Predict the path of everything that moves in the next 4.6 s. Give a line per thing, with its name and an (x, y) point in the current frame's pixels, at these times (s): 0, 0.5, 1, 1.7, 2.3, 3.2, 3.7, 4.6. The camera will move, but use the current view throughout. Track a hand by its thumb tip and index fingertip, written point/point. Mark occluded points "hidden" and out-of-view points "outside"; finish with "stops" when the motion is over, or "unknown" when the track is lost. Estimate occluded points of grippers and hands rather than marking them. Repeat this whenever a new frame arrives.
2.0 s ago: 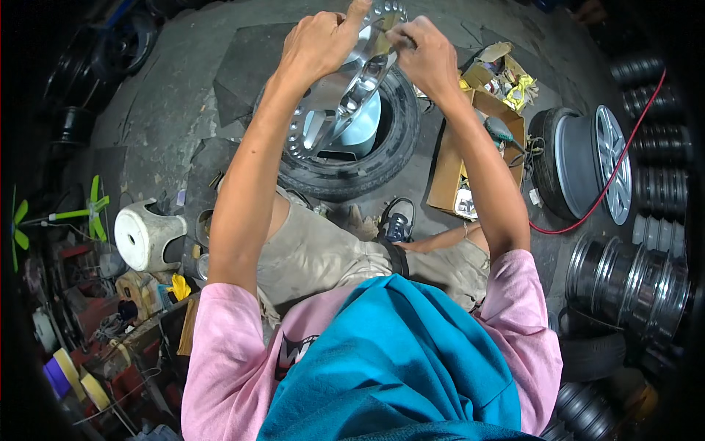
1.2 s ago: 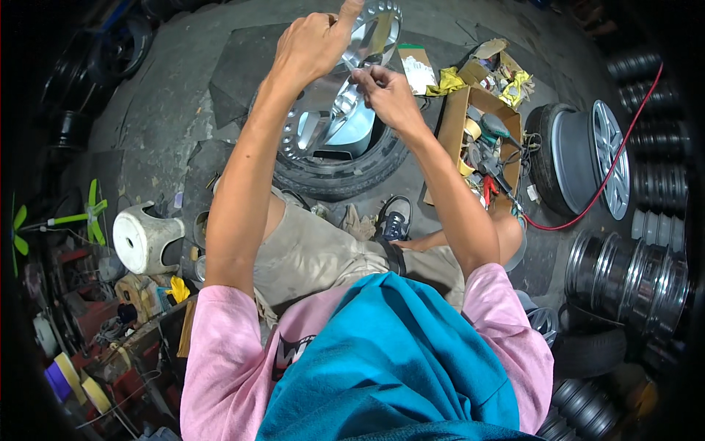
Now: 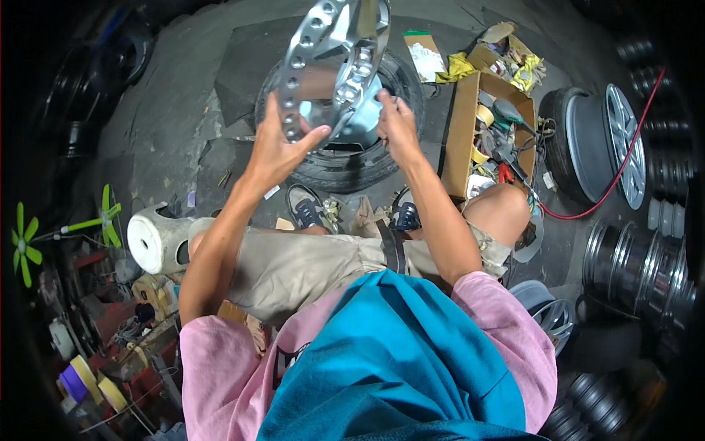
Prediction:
polished aluminum five-spoke wheel center: (336, 64) (313, 79) (327, 69) (329, 69) (328, 73) (332, 74) (335, 76) (325, 75)
small hand scraper blade tool: (383, 97) (391, 58) (401, 13) hidden hidden (411, 15) (406, 36) (395, 72)
left hand: (328, 130)/(297, 95) (319, 11)/(304, 15) outside/(324, 6) outside outside/(344, 3) outside/(350, 6) outside/(351, 8) (286, 11)/(286, 47)
right hand: (383, 92)/(376, 103) (408, 95)/(402, 110) (403, 19)/(400, 8) (393, 2)/outside (402, 11)/(405, 8) (415, 20)/(420, 23) (403, 35)/(396, 45) (394, 58)/(379, 68)

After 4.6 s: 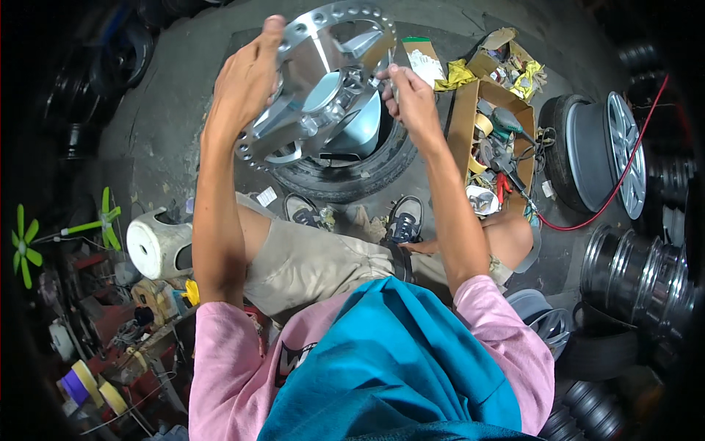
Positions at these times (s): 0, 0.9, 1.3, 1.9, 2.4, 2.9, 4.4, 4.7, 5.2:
polished aluminum five-spoke wheel center: (321, 88) (302, 86) (309, 83) (317, 84) stops
small hand scraper blade tool: (393, 84) (338, 76) (329, 80) (335, 78) (371, 117) (363, 111) (318, 135) (319, 137) (353, 66)
left hand: (278, 22)/(281, 57) (215, 42)/(245, 61) (242, 29)/(250, 75) (263, 28)/(266, 60) (284, 19)/(278, 58) (293, 22)/(286, 59) (281, 7)/(291, 52) (285, 6)/(295, 48) (284, 8)/(297, 27)
right hand: (392, 69)/(376, 79) (340, 74)/(333, 70) (324, 54)/(320, 49) (337, 44)/(330, 47) (366, 121)/(365, 116) (355, 108)/(362, 104) (301, 129)/(305, 133) (301, 132)/(305, 135) (346, 66)/(359, 62)

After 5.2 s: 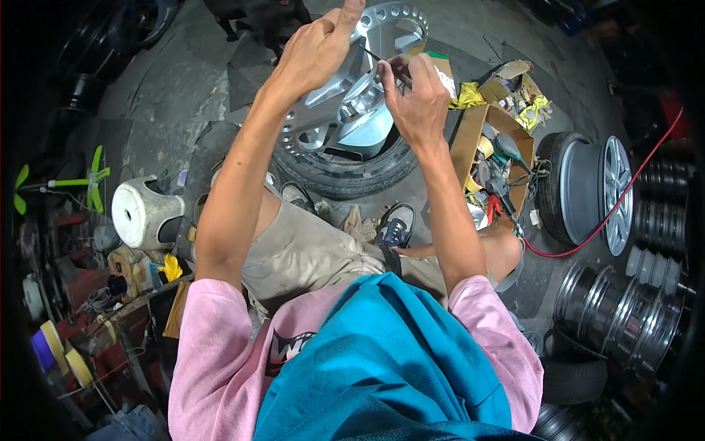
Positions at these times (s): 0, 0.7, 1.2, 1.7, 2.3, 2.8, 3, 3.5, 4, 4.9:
polished aluminum five-spoke wheel center: (352, 79) (354, 79) (354, 79) (354, 80) (359, 80) (358, 79) (360, 80) (357, 81) (359, 79) (367, 86)
small hand scraper blade tool: (390, 68) (395, 59) (376, 85) (368, 97) (354, 115) (326, 124) (311, 136) (379, 113) (416, 104) (447, 92)
left hand: outside/(345, 19) outside/(348, 27) outside/(346, 25) (361, 1)/(345, 29) outside/(352, 29) (360, 1)/(350, 16) (354, 1)/(342, 20) (349, 0)/(338, 14) (369, 9)/(354, 43) (353, 36)/(341, 54)
right hand: (383, 67)/(396, 66) (390, 59)/(406, 57) (371, 84)/(385, 82) (362, 94)/(369, 102) (343, 108)/(351, 116) (324, 121)/(332, 128) (316, 124)/(312, 136) (373, 115)/(368, 127) (396, 91)/(398, 105) (432, 71)/(422, 80)

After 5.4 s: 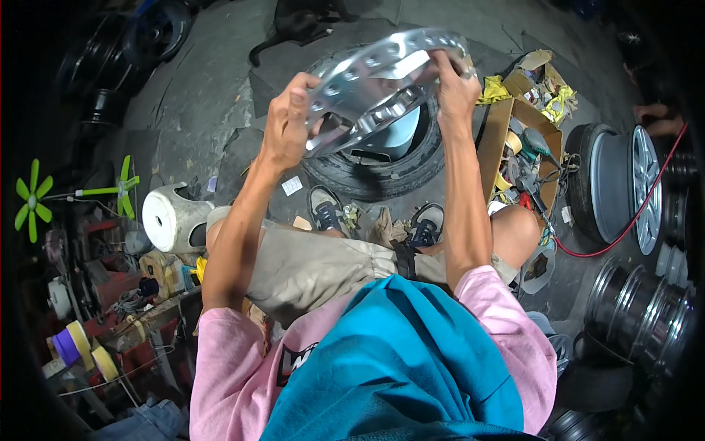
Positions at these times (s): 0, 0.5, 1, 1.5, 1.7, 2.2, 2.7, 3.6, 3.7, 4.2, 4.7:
polished aluminum five-spoke wheel center: (380, 93) (344, 89) (341, 97) (348, 102) (346, 102) (352, 104) (351, 100) (354, 97) (355, 97) (356, 95) (361, 95)
small hand scraper blade tool: (465, 71) (409, 36) (375, 111) (352, 167) (350, 171) (345, 181) (331, 184) (336, 185) (327, 188) (319, 189) (315, 184)
left hand: (296, 89)/(327, 94) (294, 57)/(305, 71) (302, 25)/(310, 65) (293, 35)/(316, 77) (294, 36)/(320, 78) (298, 38)/(326, 80) (289, 44)/(320, 72) unknown
right hand: (432, 53)/(433, 57) (360, 43)/(378, 40) (385, 131)/(386, 135) (352, 173)/(355, 171) (350, 176)/(352, 173) (347, 181)/(346, 189) (335, 183)/(332, 195) (338, 185)/(332, 194) (329, 186)/(325, 197) (316, 175)/(308, 188) (319, 168)/(308, 180)

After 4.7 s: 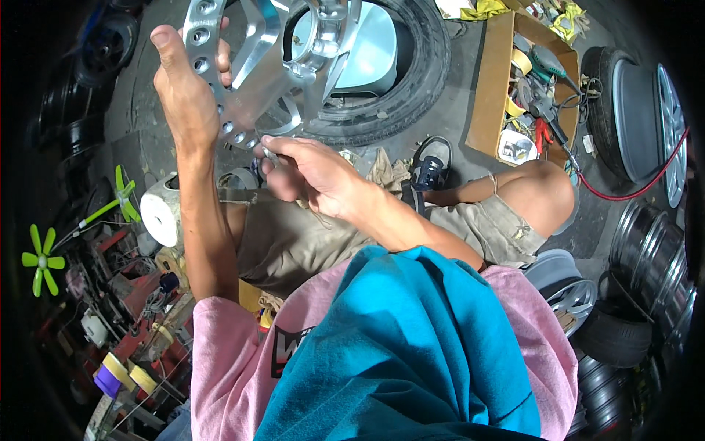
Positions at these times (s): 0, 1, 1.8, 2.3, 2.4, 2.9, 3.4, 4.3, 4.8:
polished aluminum five-spoke wheel center: (284, 40) (260, 58) stops
small hand scraper blade tool: (272, 158) (360, 57) (358, 59) (356, 62) (360, 59) (354, 51) (358, 50) (357, 63) (346, 80)
left hand: (152, 34)/(228, 25) (155, 10)/(219, 22) (154, 4)/(222, 18) outside/(214, 20) (151, 1)/(205, 21) (144, 8)/(198, 19) (147, 2)/(202, 15) outside/(201, 14) (154, 1)/(201, 20)
right hand: (272, 138)/(263, 155) (362, 59)/(367, 59) (359, 59)/(362, 57) (359, 62)/(361, 60) (360, 62)/(363, 58) (360, 53)/(358, 46) (360, 52)/(361, 47) (356, 62)/(361, 61) (343, 78)/(347, 83)

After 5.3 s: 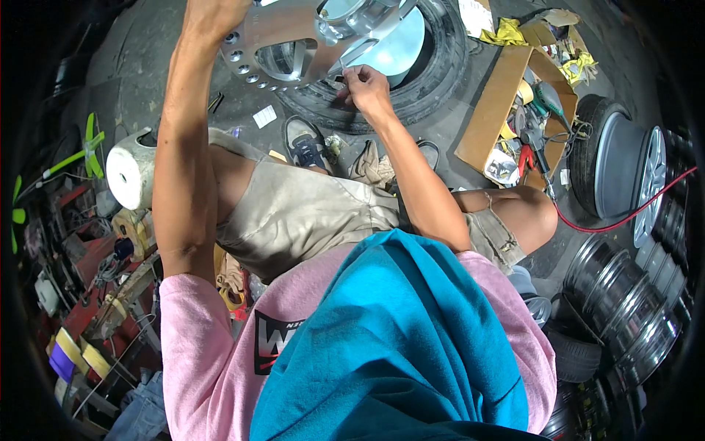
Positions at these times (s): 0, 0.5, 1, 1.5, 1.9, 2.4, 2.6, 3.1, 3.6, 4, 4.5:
polished aluminum five-spoke wheel center: (317, 17) (324, 15) (335, 15) (334, 12) (321, 11) (321, 12) (325, 12) (328, 10) outside outside (354, 1)
small hand scraper blade tool: (345, 77) (339, 105) (338, 108) (388, 66) (389, 51) (388, 41) (390, 40) (387, 38) (440, 42) (456, 1) outside
right hand: (339, 73)/(338, 82) (337, 78)/(332, 87) (331, 80)/(326, 86) (393, 68)/(389, 63) (391, 57)/(389, 47) (396, 49)/(392, 39) (398, 47)/(392, 37) (394, 45)/(390, 37) (435, 39)/(437, 36) (453, 2)/outside outside

